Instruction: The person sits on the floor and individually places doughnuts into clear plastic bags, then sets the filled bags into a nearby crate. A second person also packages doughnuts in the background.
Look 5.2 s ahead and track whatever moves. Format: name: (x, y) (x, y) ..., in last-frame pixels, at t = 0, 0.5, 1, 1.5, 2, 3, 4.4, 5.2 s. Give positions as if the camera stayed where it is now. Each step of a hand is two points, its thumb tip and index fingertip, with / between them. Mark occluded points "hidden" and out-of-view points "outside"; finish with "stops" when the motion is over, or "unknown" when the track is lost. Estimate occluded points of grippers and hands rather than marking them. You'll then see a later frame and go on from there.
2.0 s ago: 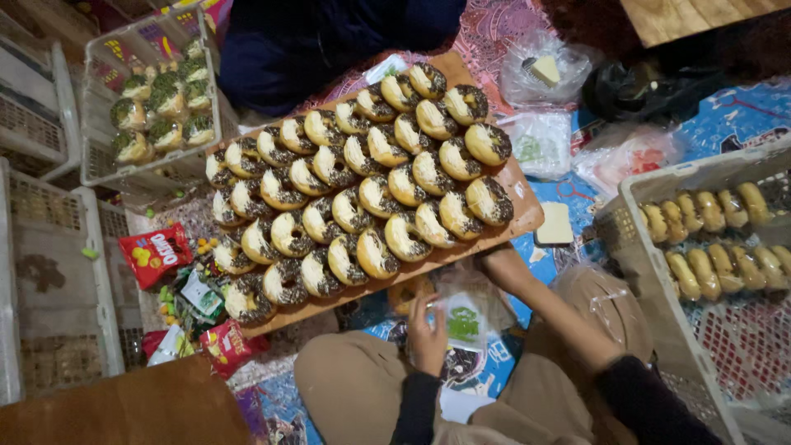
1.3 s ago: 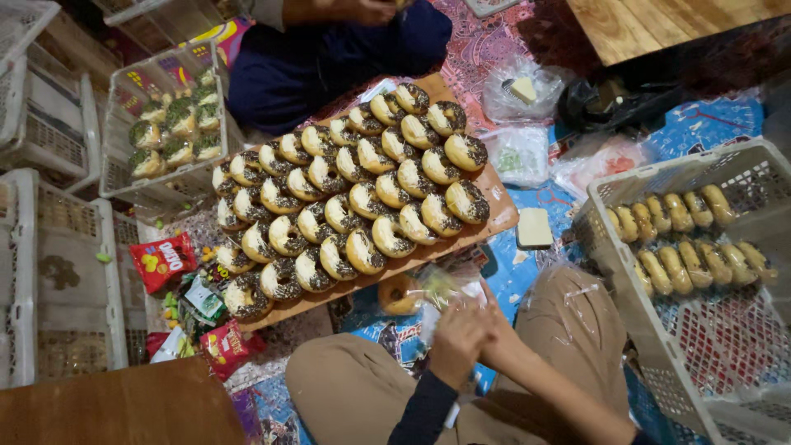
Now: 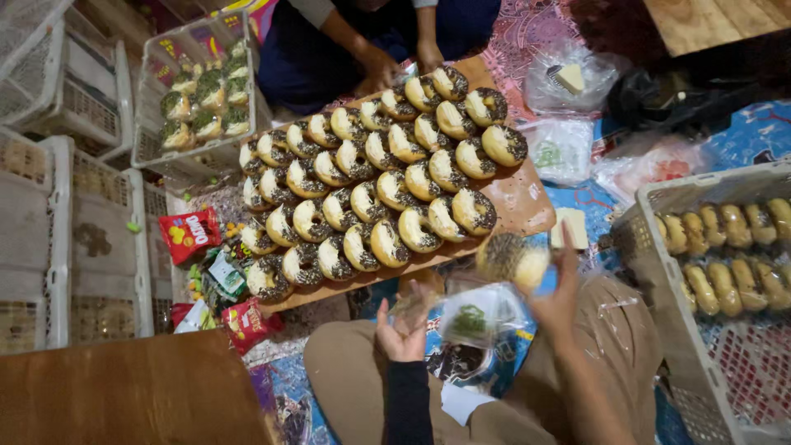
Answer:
chocolate and cheese doughnut: (512, 261) (465, 299) (399, 304) (428, 345) (469, 388) (398, 394) (421, 288) (421, 288)
clear plastic bag with green logo: (409, 308) (423, 307) (390, 303) (426, 342) (463, 383) (396, 404) (421, 288) (421, 288)
clear plastic bag with green logo: (468, 321) (468, 321) (468, 321) (468, 321) (468, 321) (468, 321) (456, 305) (394, 327)
left hand: (385, 300)/(396, 293) (402, 310)/(412, 289) (389, 311)/(387, 276) (396, 334)/(389, 303) (447, 363)/(445, 352) (381, 390)/(380, 383) (451, 306)/(443, 298) (379, 313)/(376, 310)
right hand: (511, 278)/(566, 226) (464, 328)/(506, 261) (420, 340)/(431, 268) (443, 344)/(438, 289) (463, 362)/(457, 311) (516, 313)/(502, 279) (475, 316)/(470, 315) (471, 252)/(476, 239)

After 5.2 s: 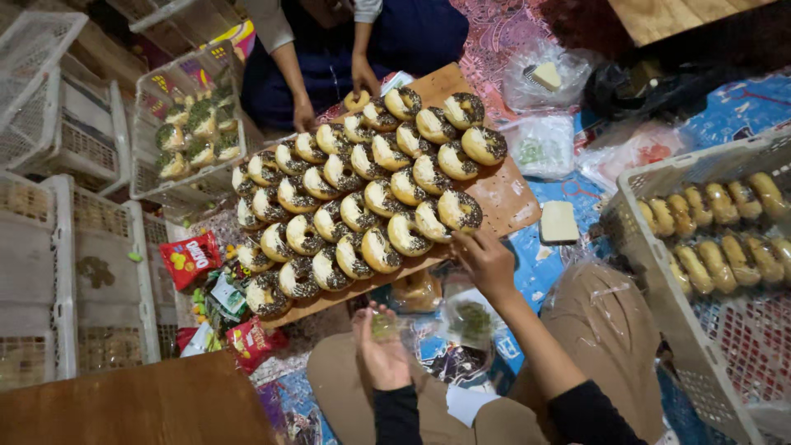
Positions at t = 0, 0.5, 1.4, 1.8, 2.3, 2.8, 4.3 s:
chocolate and cheese doughnut: (460, 211) (457, 213) (502, 241) (415, 322) (395, 321) (457, 356) (394, 390)
clear plastic bag with green logo: (384, 328) (389, 327) (376, 310) (395, 334) (377, 339) (429, 390) (369, 410)
left hand: (367, 315)/(364, 312) (369, 317)/(371, 312) (344, 313)/(364, 297) (375, 334)/(382, 297) (406, 344)/(398, 308) (429, 372)/(419, 363) (339, 355)/(345, 350)
right hand: (452, 247)/(456, 234) (471, 239)/(506, 198) (485, 263)/(538, 205) (420, 359)/(438, 303) (437, 344)/(449, 289) (461, 349)/(445, 320) (429, 376)/(396, 333)

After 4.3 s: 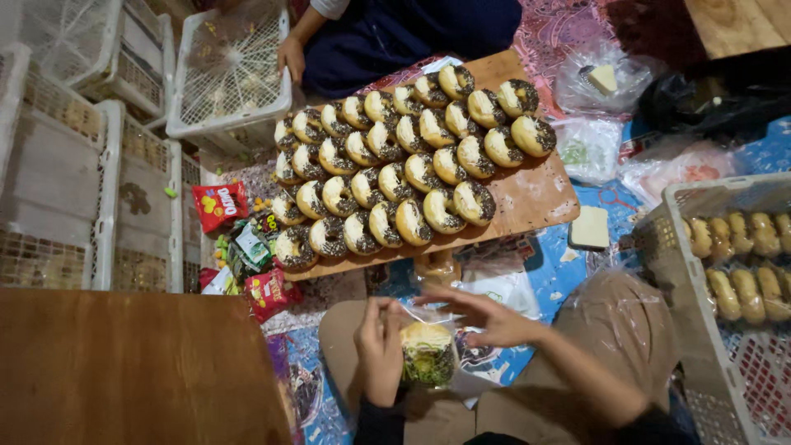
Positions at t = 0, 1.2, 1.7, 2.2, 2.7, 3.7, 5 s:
chocolate and cheese doughnut: (436, 266) (436, 266) (436, 266) (439, 276) (442, 287) (377, 426) (759, 375)
chocolate and cheese doughnut: (428, 352) (367, 382) (366, 339) (437, 264) (443, 272) (363, 407) (774, 375)
bagged doughnut: hidden hidden hidden hidden hidden (394, 442) (738, 371)
clear plastic bag with green logo: (428, 352) (367, 382) (366, 341) (438, 265) (443, 275) hidden hidden
left hand: (391, 304)/(396, 301) (328, 354)/(326, 350) (340, 359)/(339, 364) (426, 259)/(416, 258) (436, 269)/(436, 261) (388, 402)/(374, 367) (489, 327)/(510, 318)
right hand: (475, 340)/(446, 295) (427, 330)/(428, 321) (396, 340)/(400, 350) (449, 256)/(466, 256) (445, 273)/(447, 267) outside/(360, 398) outside

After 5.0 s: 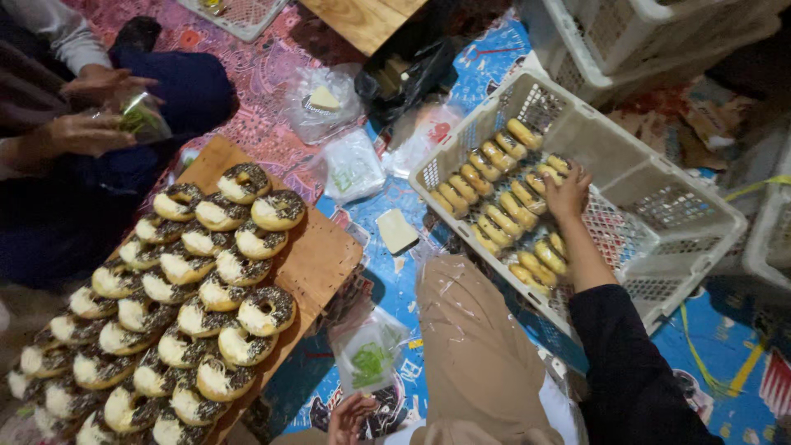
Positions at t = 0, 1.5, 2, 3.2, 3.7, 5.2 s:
chocolate and cheese doughnut: (550, 257) (537, 274) stops
chocolate and cheese doughnut: (267, 310) (267, 310) (267, 310) (267, 310) (285, 297) outside
clear plastic bag with green logo: (368, 358) (368, 358) (342, 355) (273, 439) outside outside
left hand: (341, 417)/(360, 381) outside (307, 393)/(287, 388) outside outside outside
right hand: (544, 172)/(574, 158) (296, 432)/(279, 418) (347, 386)/(343, 380) (240, 359)/(271, 289) (285, 344)/(298, 288) outside

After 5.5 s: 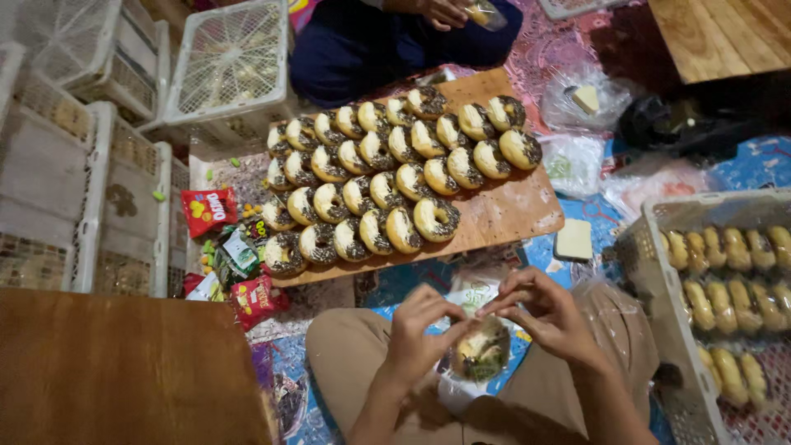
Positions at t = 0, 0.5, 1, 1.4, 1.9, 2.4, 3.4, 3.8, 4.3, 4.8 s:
chocolate and cheese doughnut: (480, 347) (449, 328) (387, 320) (403, 315) (409, 289) stops
chocolate and cheese doughnut: (435, 219) (435, 219) (435, 219) (435, 219) (435, 219) (435, 219) (453, 294) (457, 301) (424, 312) (401, 304)
clear plastic bag with green logo: (480, 345) (451, 332) (387, 320) (403, 314) (409, 289) stops
clear plastic bag with green logo: (476, 301) (476, 301) (476, 301) (465, 310) (460, 284) (432, 295) (389, 295) (401, 294) (419, 311) (401, 305)
left hand: (465, 324)/(454, 315) (446, 355)/(451, 339) (365, 316)/(364, 316) (384, 315)/(375, 317) (450, 278)/(436, 265) (417, 304)/(400, 270) (362, 297)/(383, 278) (367, 299)/(394, 274) (386, 305)/(402, 273) (410, 317)/(412, 268)
right hand: (499, 305)/(503, 284) (484, 307)/(479, 295) (409, 311)/(412, 319) (475, 285)/(477, 278) (483, 281)/(478, 278) (446, 307)/(455, 262) (447, 313)/(468, 280) (450, 323)/(473, 292) (428, 335)/(440, 292) (445, 330)/(444, 300)

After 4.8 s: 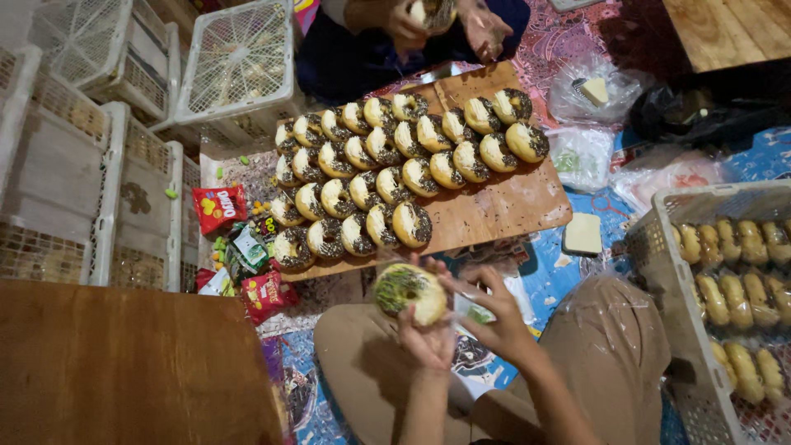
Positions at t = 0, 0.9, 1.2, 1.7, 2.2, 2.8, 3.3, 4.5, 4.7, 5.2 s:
chocolate and cheese doughnut: (410, 294) (485, 297) (447, 316) (390, 332) (426, 276) (422, 274) (422, 274) hidden hidden hidden
chocolate and cheese doughnut: (412, 224) (412, 224) (412, 224) (412, 224) (412, 224) (412, 224) (424, 219) (433, 298) (407, 291) (438, 291)
clear plastic bag with green logo: (410, 294) (485, 298) (448, 316) (390, 331) (427, 275) (422, 274) (422, 274) hidden hidden hidden
clear plastic bag with green logo: hidden hidden (481, 304) (481, 304) (481, 298) (503, 269) (367, 290) (417, 288) (403, 283) (441, 285)
left hand: (419, 307)/(420, 260) (468, 331)/(462, 323) (432, 332)/(429, 326) (371, 339)/(365, 345) (411, 272)/(403, 277) (519, 321)/(526, 297) (351, 286)/(359, 281) (374, 294)/(388, 268) (380, 291)/(381, 255) (435, 305)/(431, 271)
right hand: (454, 320)/(453, 291) (480, 337)/(479, 325) (526, 297)/(522, 269) (416, 328)/(423, 335) (490, 290)/(494, 280) (489, 301)/(487, 274) (413, 241)/(452, 215) (432, 318)/(446, 276) (421, 320)/(428, 271) (462, 311)/(461, 296)

